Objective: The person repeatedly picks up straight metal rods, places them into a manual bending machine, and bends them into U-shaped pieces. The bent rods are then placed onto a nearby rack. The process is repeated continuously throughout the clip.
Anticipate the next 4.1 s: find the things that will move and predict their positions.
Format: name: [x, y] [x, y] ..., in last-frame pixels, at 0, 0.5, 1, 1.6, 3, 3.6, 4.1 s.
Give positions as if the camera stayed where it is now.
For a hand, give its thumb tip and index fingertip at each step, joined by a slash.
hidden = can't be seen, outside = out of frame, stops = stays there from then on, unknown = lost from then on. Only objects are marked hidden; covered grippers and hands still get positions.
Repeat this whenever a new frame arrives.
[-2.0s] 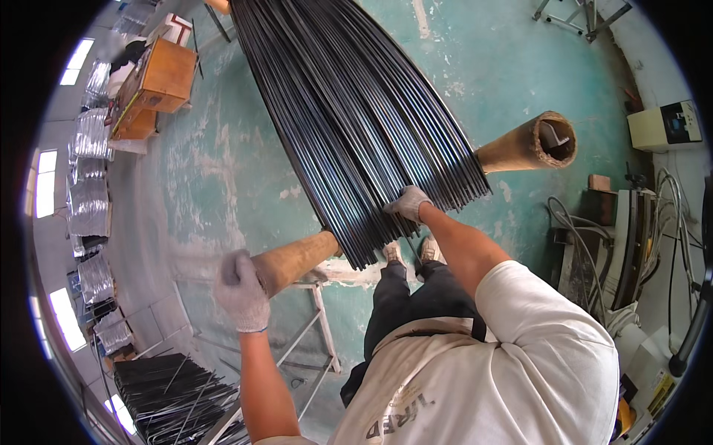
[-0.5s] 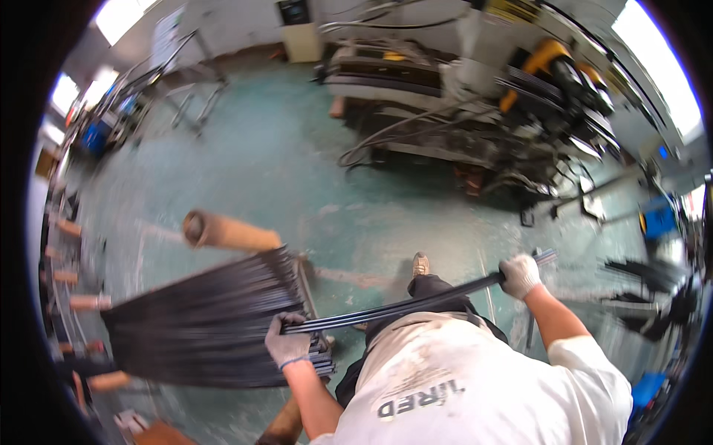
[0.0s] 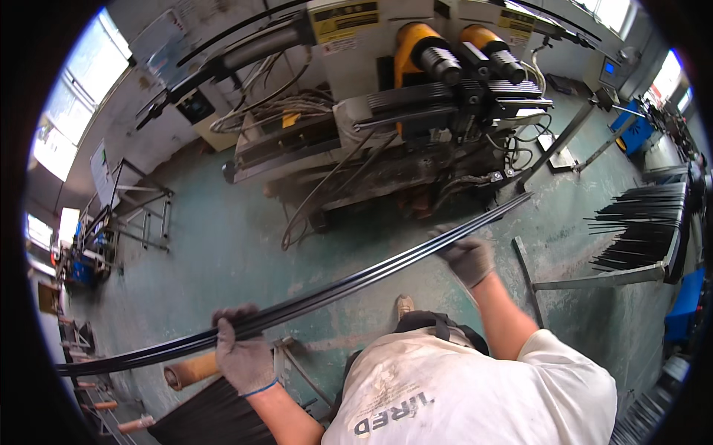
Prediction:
bunch of black metal rods: [329, 294] [424, 166] [462, 108] [470, 100] [430, 103] [407, 101] [404, 97]
left hand: [220, 324]/[219, 311] [193, 207]/[206, 200] [278, 137]/[288, 136] [269, 121]/[278, 121] [234, 149]/[242, 142] [193, 170]/[193, 167] [186, 173]/[188, 169]
right hand: [456, 242]/[451, 227] [502, 149]/[496, 149] [495, 92]/[485, 92] [484, 96]/[481, 103] [480, 201]/[478, 208] [442, 227]/[443, 233] [441, 222]/[442, 228]

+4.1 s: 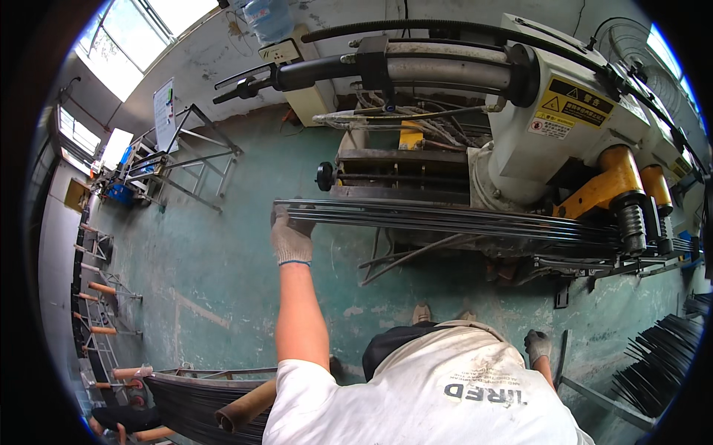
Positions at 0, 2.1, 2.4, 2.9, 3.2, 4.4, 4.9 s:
bunch of black metal rods: [579, 234] [590, 266] [598, 266] [617, 245] [634, 241] [650, 247] [654, 248]
left hand: [278, 206]/[280, 197] [405, 268]/[401, 252] [440, 263]/[447, 253] [442, 237]/[456, 232] [414, 216]/[431, 208] [661, 92]/[646, 76] unknown
right hand: [531, 330]/[528, 334] [558, 295]/[557, 295] [568, 288]/[569, 287] [612, 272]/[610, 268] [638, 252]/[633, 247] [641, 219]/[638, 214] [644, 220]/[641, 214]

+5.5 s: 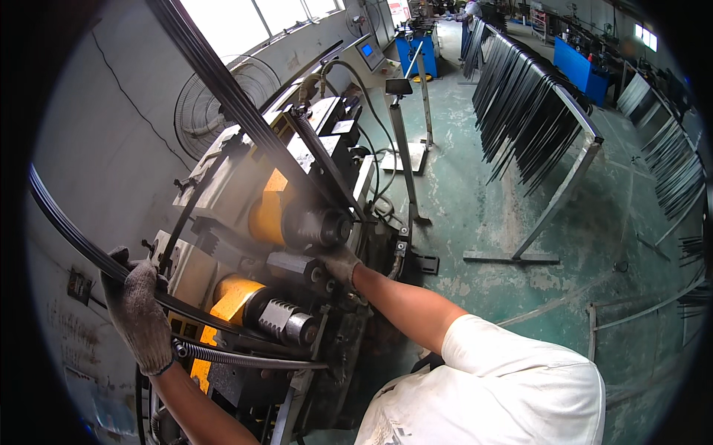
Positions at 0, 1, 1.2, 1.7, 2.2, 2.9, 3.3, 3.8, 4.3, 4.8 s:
bunch of black metal rods: [325, 269] [327, 269] [322, 275] [321, 274] [324, 269] [521, 232] [615, 149] [575, 108] hidden hidden
left hand: [140, 264]/[127, 250] [136, 283]/[121, 263] [138, 293]/[127, 273] [137, 313]/[139, 307] [139, 312]/[145, 313] outside [471, 352]/[476, 342] [518, 290]/[507, 290] [521, 428]/[514, 429] unknown
right hand: [306, 252]/[304, 245] [313, 264]/[312, 259] [314, 269]/[311, 264] [315, 265]/[313, 268] [313, 267]/[312, 260] [493, 224]/[491, 230] [601, 137]/[602, 140] [571, 95]/[575, 106] [554, 256]/[555, 253] [476, 403]/[465, 396]

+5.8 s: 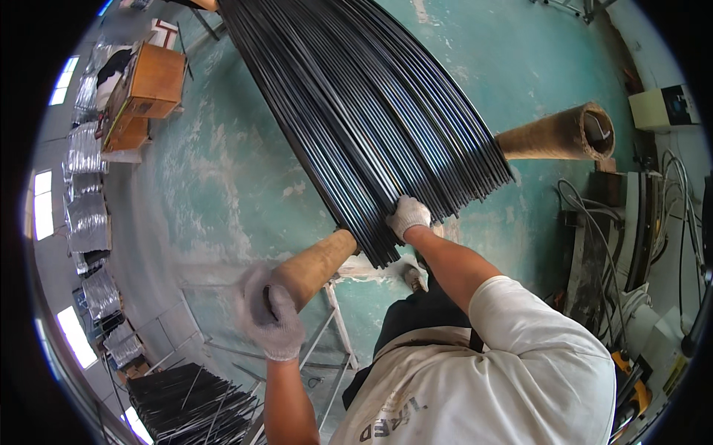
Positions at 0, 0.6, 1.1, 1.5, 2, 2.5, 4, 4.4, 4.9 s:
bunch of black metal rods: [340, 111] [354, 100] [343, 111] [400, 182] [424, 248] [447, 262] [613, 398] [610, 403] [606, 410]
left hand: [275, 286]/[265, 271] [272, 285]/[265, 272] [340, 303]/[332, 293] [412, 230]/[411, 230] [440, 248]/[445, 243] [468, 272]/[472, 275] [673, 269]/[669, 276] [667, 293]/[663, 295] [678, 276]/[674, 278]
right hand: [391, 216]/[403, 208] [402, 206]/[421, 203] [422, 213]/[440, 218] [499, 366]/[510, 366] [504, 377]/[505, 376] [502, 372]/[507, 364] [589, 425]/[593, 419] [598, 420]/[601, 413] [601, 418]/[602, 414]

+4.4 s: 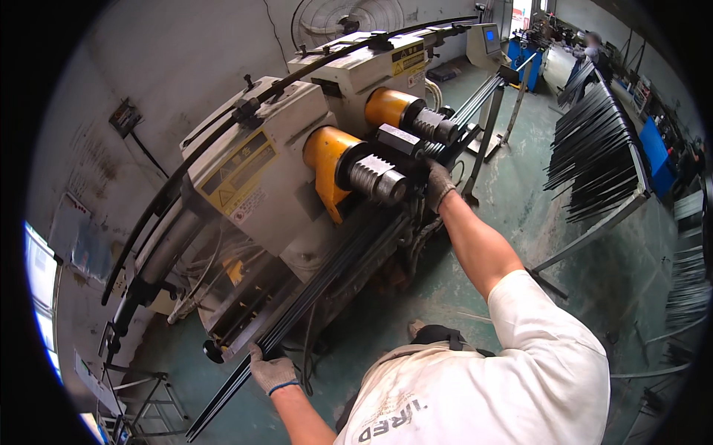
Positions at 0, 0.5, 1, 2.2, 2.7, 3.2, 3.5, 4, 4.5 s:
bunch of black metal rods: [396, 206] [405, 184] [402, 193] [369, 221] [388, 209] [419, 209] [426, 213] [414, 194] [418, 167]
left hand: [248, 341]/[256, 335] [224, 339]/[230, 330] [254, 314]/[259, 302] [195, 394]/[195, 386] [190, 400]/[189, 390] [221, 409]/[228, 393] [305, 342]/[301, 335] [308, 324]/[302, 313] [251, 342]/[254, 336]
right hand: [422, 157]/[413, 163] [417, 164]/[413, 168] [445, 195]/[441, 197] [453, 286]/[451, 287] [452, 294]/[453, 295] [423, 276]/[428, 282] [436, 261]/[439, 260] [442, 248]/[443, 252] [442, 164]/[436, 165]

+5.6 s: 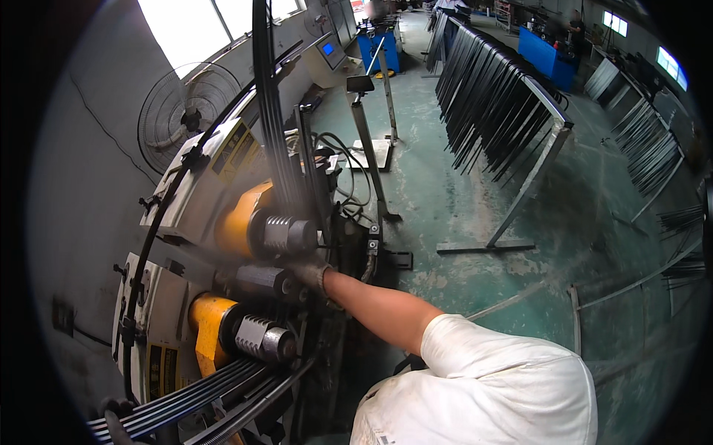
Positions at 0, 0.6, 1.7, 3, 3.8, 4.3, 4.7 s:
bunch of black metal rods: [299, 284] [295, 287] [295, 282] [300, 285] [313, 284] [549, 199] [581, 119]
left hand: [113, 416]/[109, 407] [110, 302]/[96, 284] [110, 291]/[102, 279] [136, 337]/[120, 310] [137, 347]/[116, 324] outside [495, 316]/[492, 312]
right hand: [275, 262]/[278, 250] [272, 266]/[269, 258] [272, 265]/[272, 255] [290, 281]/[284, 277] [286, 272]/[283, 271] [520, 187]/[520, 193] [565, 109]/[568, 108]

